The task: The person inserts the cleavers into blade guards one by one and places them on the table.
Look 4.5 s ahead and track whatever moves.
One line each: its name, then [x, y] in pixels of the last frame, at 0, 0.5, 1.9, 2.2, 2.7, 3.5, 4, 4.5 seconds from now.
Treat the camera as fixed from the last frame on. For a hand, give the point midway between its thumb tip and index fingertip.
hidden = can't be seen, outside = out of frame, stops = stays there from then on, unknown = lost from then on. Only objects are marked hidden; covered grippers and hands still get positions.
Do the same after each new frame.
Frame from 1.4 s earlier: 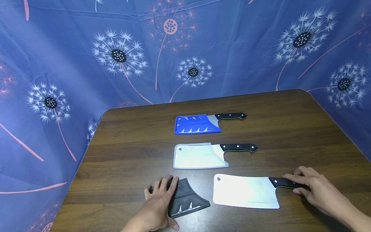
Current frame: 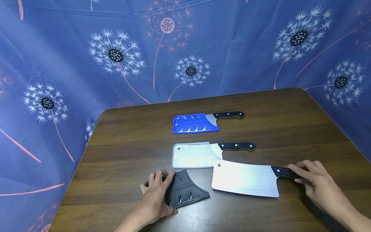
large steel cleaver with black handle: [259, 179] [262, 164] [263, 163] [263, 164] [261, 164] [260, 166] [257, 166] [248, 166]
black blade guard: [177, 190] [176, 168] [176, 163] [176, 164] [176, 164] [177, 165] [177, 167] [184, 166]
left hand: [179, 193] [178, 171] [178, 166] [178, 166] [178, 166] [180, 167] [180, 169] [186, 168]
right hand: [302, 175] [304, 161] [311, 162] [313, 162] [307, 161] [311, 166] [303, 162] [294, 164]

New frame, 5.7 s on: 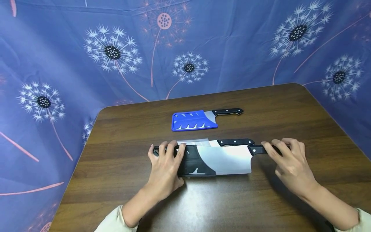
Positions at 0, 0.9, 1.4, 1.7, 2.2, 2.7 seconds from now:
large steel cleaver with black handle: [235, 159] [219, 165] [213, 163] [217, 165] [221, 175] [222, 184]
black blade guard: [185, 160] [196, 169] [198, 167] [202, 171] [205, 180] [207, 189]
left hand: [185, 162] [196, 168] [200, 167] [204, 172] [208, 183] [210, 192]
right hand: [280, 150] [260, 157] [247, 157] [251, 159] [250, 165] [249, 175]

